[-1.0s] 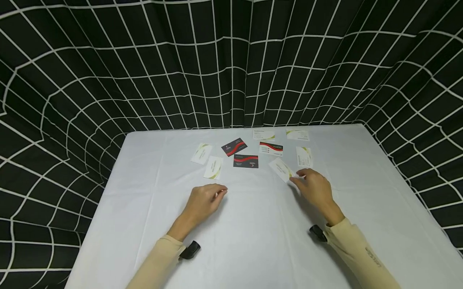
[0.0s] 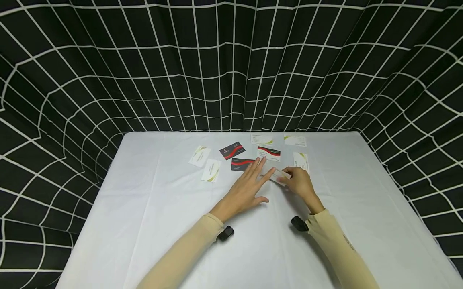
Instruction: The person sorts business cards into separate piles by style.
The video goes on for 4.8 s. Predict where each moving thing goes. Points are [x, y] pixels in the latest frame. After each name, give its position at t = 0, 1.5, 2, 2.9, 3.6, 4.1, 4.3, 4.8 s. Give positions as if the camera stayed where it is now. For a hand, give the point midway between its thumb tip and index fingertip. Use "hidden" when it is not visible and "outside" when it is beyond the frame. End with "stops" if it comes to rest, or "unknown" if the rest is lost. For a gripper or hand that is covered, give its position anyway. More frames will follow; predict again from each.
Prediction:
white business card with green-gold swoosh: [279, 177] [217, 196] [218, 196] [218, 196] hidden hidden hidden hidden
white business card with green-gold swoosh: [211, 170] [211, 170] [211, 170] [212, 172] [217, 192] stops
left hand: [276, 185] [215, 191] [215, 194] [209, 171] [212, 187] [212, 190] stops
right hand: [283, 176] [234, 194] [233, 193] [220, 162] [233, 193] stops

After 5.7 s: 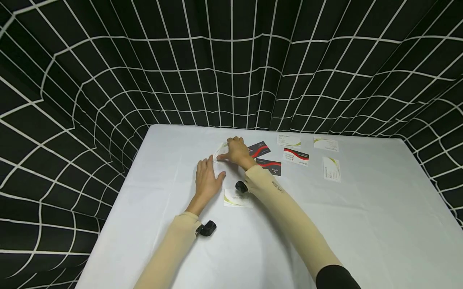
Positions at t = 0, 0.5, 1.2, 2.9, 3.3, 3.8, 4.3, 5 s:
white business card with green-gold swoosh: [221, 152] [221, 157] [239, 196] [240, 198] [240, 198] [240, 198] hidden hidden
white business card with green-gold swoosh: [332, 169] [332, 169] [332, 169] hidden [333, 177] [290, 187] [246, 196] [242, 200]
left hand: [223, 164] [216, 159] [233, 194] [278, 211] [300, 204] [291, 195] [241, 191] [236, 194]
right hand: [228, 151] [234, 152] [254, 196] unknown

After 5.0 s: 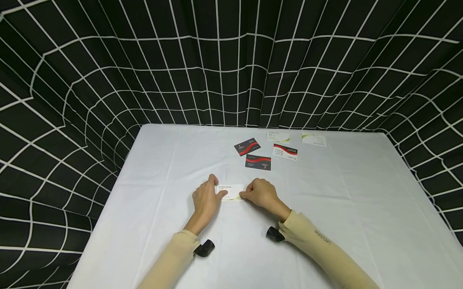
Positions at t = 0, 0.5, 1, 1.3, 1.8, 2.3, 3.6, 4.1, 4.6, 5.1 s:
white business card with green-gold swoosh: [314, 140] [314, 140] [312, 141] [311, 142] [306, 162] [259, 192] [233, 192] stops
white business card with green-gold swoosh: [279, 136] [279, 136] [279, 136] [279, 136] [279, 136] [279, 136] [279, 136] [279, 136] [278, 136] [247, 175]
left hand: [227, 189] [228, 191] [254, 196] [265, 200] [272, 195] [262, 185] [229, 189] [246, 190] [252, 184] [243, 172]
right hand: [249, 198] [256, 189] unknown

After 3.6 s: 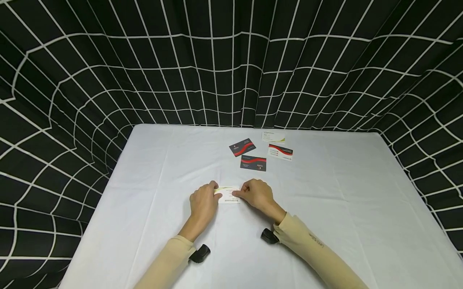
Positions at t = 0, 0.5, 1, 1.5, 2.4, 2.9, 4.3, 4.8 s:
white business card with green-gold swoosh: [273, 137] [273, 137] [274, 136] [242, 177] [226, 195] [227, 195] [218, 195] [218, 195]
dark business card with red wave: [253, 163] [253, 163] [253, 163] [253, 163] [253, 163] [253, 163] [259, 192] [261, 194]
left hand: [224, 191] [242, 192] [248, 186] [238, 174] [224, 189] [223, 192] [258, 186] [259, 191]
right hand: [243, 193] [278, 142] [281, 137] [249, 176] [241, 193] [242, 191] [275, 193] [276, 196]

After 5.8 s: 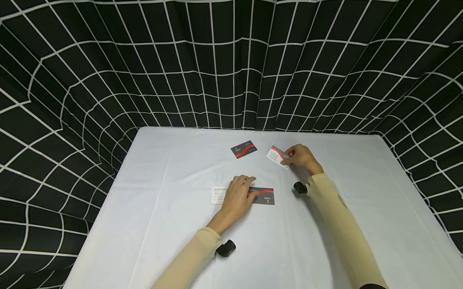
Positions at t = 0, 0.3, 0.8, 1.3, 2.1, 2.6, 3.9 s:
white business card with red and black wave: [279, 157] [266, 169] [261, 192] [262, 195] [260, 195] [260, 195] hidden
dark business card with red wave: [244, 149] [244, 149] [244, 149] [244, 149] [244, 149] [241, 151] [264, 195]
left hand: [262, 186] [258, 177] [260, 187] [261, 191] [258, 187] [247, 178] [259, 192]
right hand: [289, 159] [277, 170] [276, 192] [278, 196] [263, 156] [257, 153] [280, 199]

